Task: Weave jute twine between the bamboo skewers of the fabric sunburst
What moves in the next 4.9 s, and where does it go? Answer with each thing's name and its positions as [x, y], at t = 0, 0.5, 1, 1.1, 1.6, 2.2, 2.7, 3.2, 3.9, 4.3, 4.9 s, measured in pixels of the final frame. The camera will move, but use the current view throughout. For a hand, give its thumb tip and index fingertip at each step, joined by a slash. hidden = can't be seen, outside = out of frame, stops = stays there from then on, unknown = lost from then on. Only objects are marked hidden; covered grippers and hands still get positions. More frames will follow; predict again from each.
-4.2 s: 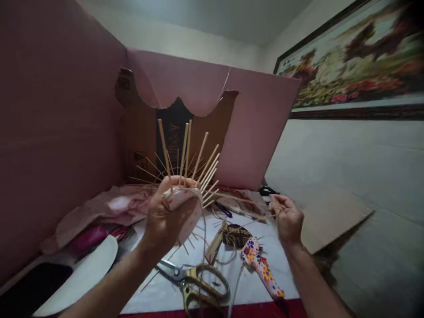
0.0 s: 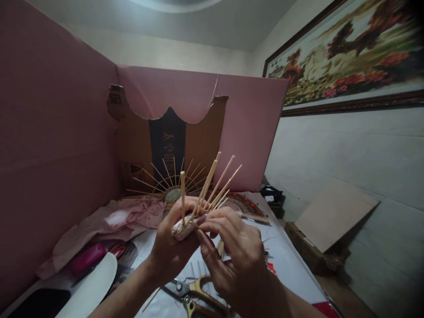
pink fabric sunburst with bamboo skewers: [188, 226] [174, 213] [188, 223] [187, 223] [186, 223] [188, 224] [182, 223] [181, 228] [176, 227] [180, 237] [183, 230]
jute twine: [199, 222] [207, 224] [206, 212] [206, 211] [211, 214] [209, 217] [214, 217] [231, 217] [220, 229] [215, 240] [238, 233]
left hand: [205, 225]/[205, 215] [176, 197]/[167, 183] [194, 213]/[186, 197] [193, 212]/[186, 196] [190, 207]/[181, 192] [189, 205]/[183, 188] [180, 202]/[177, 187] [180, 212]/[178, 191] [175, 207]/[173, 187] [180, 213]/[181, 193] [184, 210]/[181, 190]
right hand: [203, 236]/[198, 236] [222, 208]/[226, 223] [211, 217]/[210, 223] [212, 217]/[211, 223] [219, 215]/[216, 222] [216, 228]/[211, 235] [227, 226]/[222, 235] [262, 228]/[261, 231] [243, 244]/[240, 246] [232, 262]/[230, 267] [274, 244]/[278, 252]

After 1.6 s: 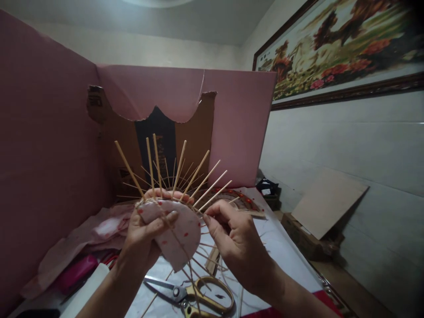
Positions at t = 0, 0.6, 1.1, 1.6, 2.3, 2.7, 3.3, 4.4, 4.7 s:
pink fabric sunburst with bamboo skewers: [174, 230] [176, 230] [170, 230] [169, 235] [163, 234] [168, 245] [172, 237] [176, 238] [176, 238]
jute twine: [201, 216] [199, 220] [204, 220] [220, 219] [211, 232] [207, 244] [229, 235] [220, 275] [227, 254]
left hand: [178, 212]/[169, 196] [177, 210]/[171, 192] [168, 207]/[164, 191] [167, 218]/[165, 195] [162, 213]/[159, 192] [167, 219]/[168, 197] [173, 216]/[169, 194] [179, 215]/[176, 195] [179, 215]/[175, 194]
right hand: [209, 217]/[207, 225] [207, 231]/[203, 239] [218, 229]/[214, 238] [252, 228]/[251, 231] [235, 245]/[233, 246] [225, 265]/[224, 270] [265, 244]/[270, 252] [242, 306]/outside [261, 281]/[263, 292]

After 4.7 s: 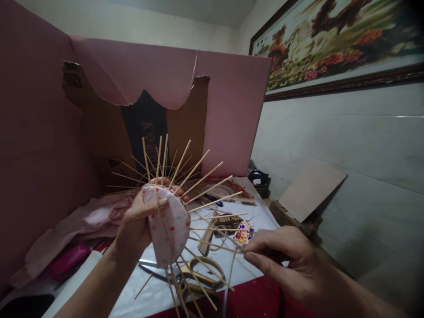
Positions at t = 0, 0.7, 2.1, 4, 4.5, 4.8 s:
pink fabric sunburst with bamboo skewers: [168, 223] [169, 229] [182, 225] [179, 233] [177, 222] [175, 220]
jute twine: [217, 235] [206, 240] [201, 233] [205, 240] [194, 236] [193, 235]
left hand: [170, 201]/[167, 182] [166, 205]/[167, 184] [178, 194]/[186, 188] [179, 231]/[177, 199] [177, 203]/[183, 182] [175, 203]/[183, 185]
right hand: [248, 257]/[249, 266] [220, 256]/[229, 257] [183, 238]/[196, 247] [188, 250]/[190, 258] [185, 237]/[194, 243] [188, 231]/[198, 241]

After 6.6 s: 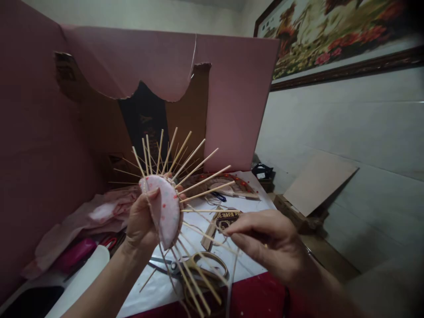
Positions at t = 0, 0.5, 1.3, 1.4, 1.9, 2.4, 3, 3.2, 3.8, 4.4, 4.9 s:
pink fabric sunburst with bamboo skewers: [164, 208] [176, 215] [170, 209] [170, 208] [166, 201] [163, 200] [172, 208] [177, 212] [180, 210] [174, 199] [167, 197]
jute twine: [205, 220] [196, 227] [201, 214] [203, 212] [206, 220] [198, 228] [199, 229] [196, 234] [199, 233] [195, 225] [205, 227]
left hand: [161, 193]/[168, 176] [174, 197]/[181, 179] [167, 187]/[177, 175] [166, 186]/[175, 176] [162, 185]/[166, 174] [157, 183]/[161, 172] [166, 189]/[173, 182] [172, 191]/[182, 183] [170, 187]/[181, 179] [175, 191]/[187, 187] [170, 188]/[178, 184]
right hand: [231, 238]/[225, 240] [190, 256]/[197, 255] [209, 216]/[216, 222] [214, 215]/[221, 223] [228, 234]/[227, 244] [219, 279]/[207, 270] [210, 245]/[217, 252] [197, 251]/[205, 254] unknown

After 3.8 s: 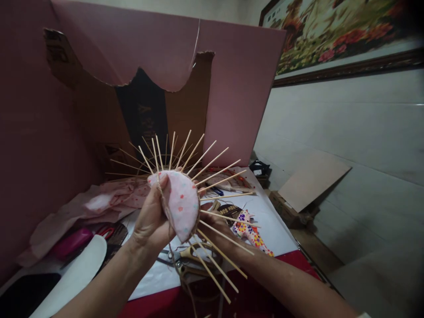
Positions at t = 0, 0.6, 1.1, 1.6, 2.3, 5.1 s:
pink fabric sunburst with bamboo skewers: [179, 201] [173, 191] [165, 188] [158, 186] [160, 187] [177, 193]
jute twine: [197, 224] [193, 216] [203, 218] [199, 224] [197, 234] [192, 217]
left hand: [168, 179]/[180, 171] [174, 182]/[186, 179] [168, 180]/[177, 176] [161, 179]/[171, 174] [164, 179]/[171, 171] [171, 181]/[182, 177]

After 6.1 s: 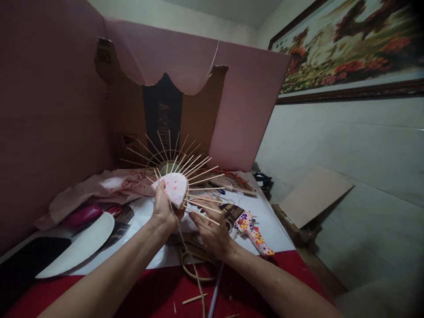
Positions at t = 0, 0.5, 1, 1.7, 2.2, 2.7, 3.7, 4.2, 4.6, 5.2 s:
pink fabric sunburst with bamboo skewers: [174, 188] [183, 195] [178, 190] [184, 184] [187, 185] [188, 185] [187, 185] [189, 186] [196, 184] [205, 177]
jute twine: [186, 209] [191, 220] [193, 210] [211, 197] [211, 199] [211, 199] [211, 199] [214, 204] [217, 215] [219, 205]
left hand: [170, 181]/[179, 179] [180, 187]/[189, 186] [171, 183]/[184, 177] [194, 187]/[195, 185] [194, 188]/[197, 187] [195, 189]/[197, 187] [197, 188]/[197, 184] [197, 190]/[199, 189] [205, 193]/[200, 189] [193, 186]/[188, 177]
right hand: [191, 215]/[182, 213] [190, 214]/[185, 213] [194, 217]/[185, 210] [212, 200]/[208, 208] [211, 201]/[206, 207] [210, 200]/[206, 208] [209, 202]/[208, 213] [209, 199]/[207, 207] [219, 188]/[219, 201] [224, 184]/[231, 195]

